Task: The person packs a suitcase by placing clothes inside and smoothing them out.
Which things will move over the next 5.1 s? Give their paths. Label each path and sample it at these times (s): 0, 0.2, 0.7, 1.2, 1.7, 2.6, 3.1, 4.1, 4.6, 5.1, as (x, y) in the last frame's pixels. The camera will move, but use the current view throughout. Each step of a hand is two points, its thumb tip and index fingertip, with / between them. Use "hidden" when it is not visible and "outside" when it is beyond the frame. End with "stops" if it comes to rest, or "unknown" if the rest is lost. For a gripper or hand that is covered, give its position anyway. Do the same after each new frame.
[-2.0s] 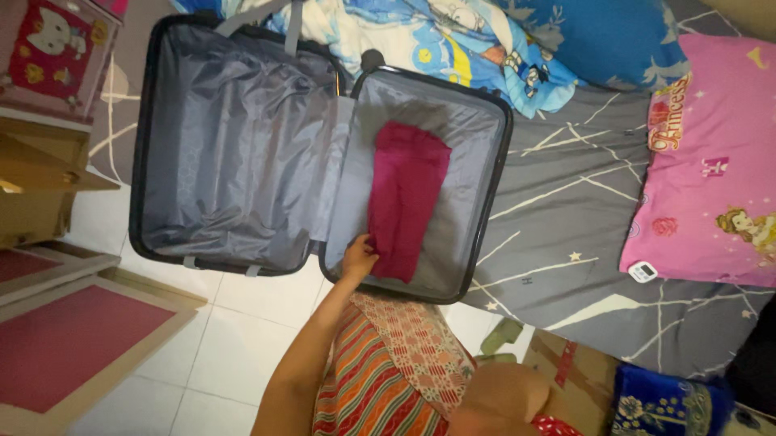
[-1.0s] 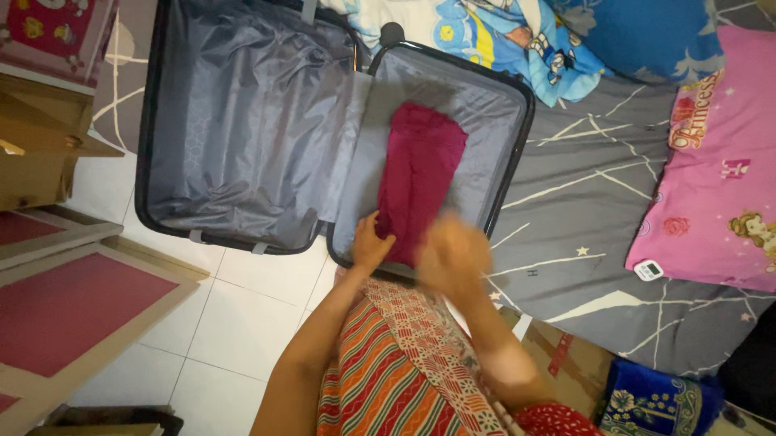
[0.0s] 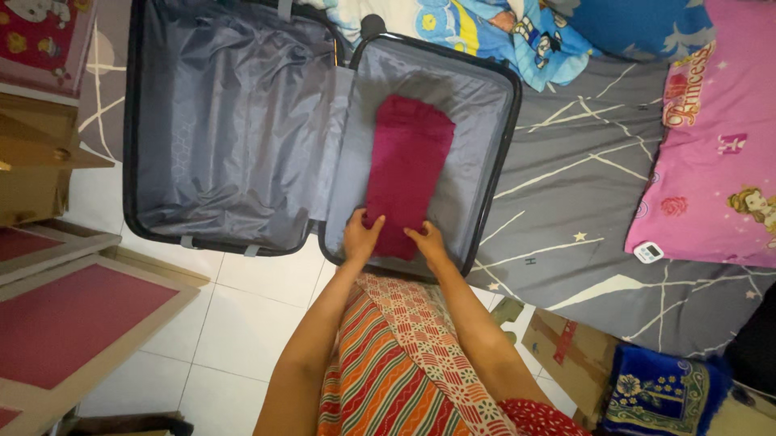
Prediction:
left hand: (382, 217)/(365, 210) (376, 216)/(366, 212) (389, 187)/(371, 171) (399, 133)/(389, 130) (401, 128)/(390, 112) (405, 152)/(406, 110) (399, 140)/(398, 102) (398, 135)/(395, 120) (395, 132)/(398, 114) (392, 206)/(375, 180)
right hand: (404, 227)/(409, 223) (408, 228)/(414, 219) (406, 235)/(417, 229) (404, 245)/(418, 236) (404, 246)/(417, 237) (431, 147)/(441, 119) (427, 146)/(440, 136) (409, 148)/(419, 137) (422, 133)/(445, 110) (403, 207)/(428, 186)

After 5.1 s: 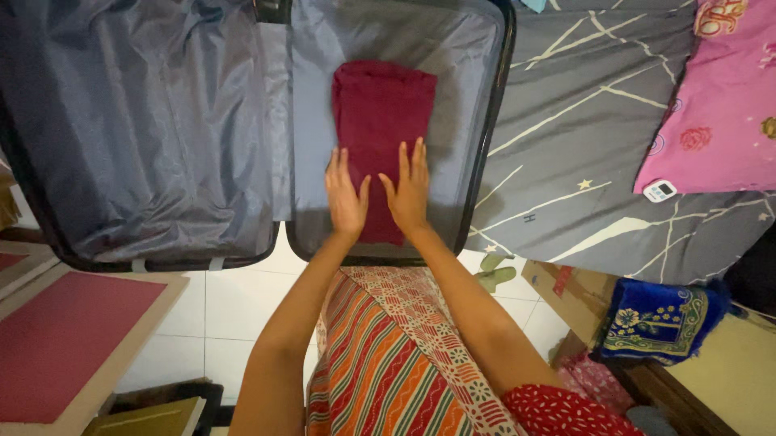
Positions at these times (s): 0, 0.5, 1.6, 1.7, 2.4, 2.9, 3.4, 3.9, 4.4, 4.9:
folded maroon garment: (381, 149) (384, 149) (385, 143) (386, 142) (389, 142) (386, 139) (387, 131) (384, 133) (384, 136) (386, 140)
left hand: (369, 176)/(344, 150) (372, 201)/(359, 189) (378, 212)/(368, 202) (390, 219)/(383, 207) (368, 206)/(356, 200) (380, 225)/(378, 199) (361, 199)/(363, 185) (357, 193)/(343, 193) (358, 193)/(348, 193) (362, 220)/(340, 200)
right hand: (382, 175)/(407, 147) (390, 208)/(403, 190) (388, 199)/(406, 185) (386, 194)/(405, 179) (427, 172)/(425, 158) (394, 176)/(408, 161) (380, 193)/(386, 169) (392, 200)/(397, 186) (389, 217)/(407, 193) (399, 215)/(409, 205)

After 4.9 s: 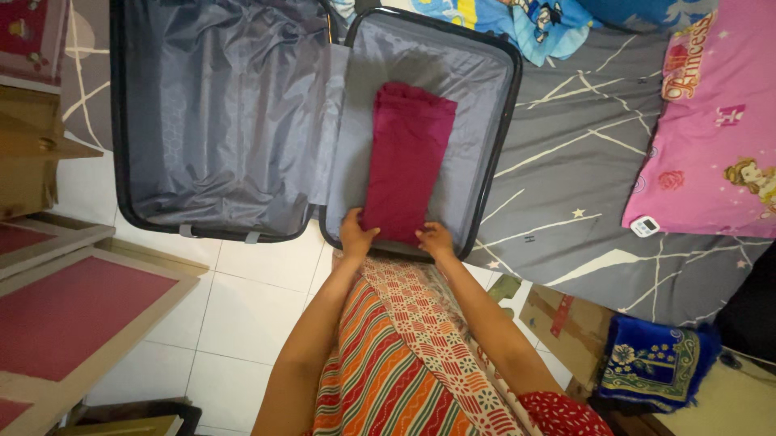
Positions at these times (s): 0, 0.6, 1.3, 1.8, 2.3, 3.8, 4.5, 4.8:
left hand: (379, 230)/(361, 210) (399, 213)/(394, 184) (389, 158)/(398, 126) (394, 166)/(400, 130) (394, 183)/(398, 151) (382, 218)/(378, 202) (391, 214)/(384, 205) (389, 207)/(384, 198)
right hand: (412, 229)/(421, 223) (410, 225)/(418, 223) (389, 206)/(406, 169) (406, 169)/(416, 139) (405, 189)/(411, 156) (406, 232)/(413, 220) (407, 223)/(419, 211) (412, 223)/(410, 218)

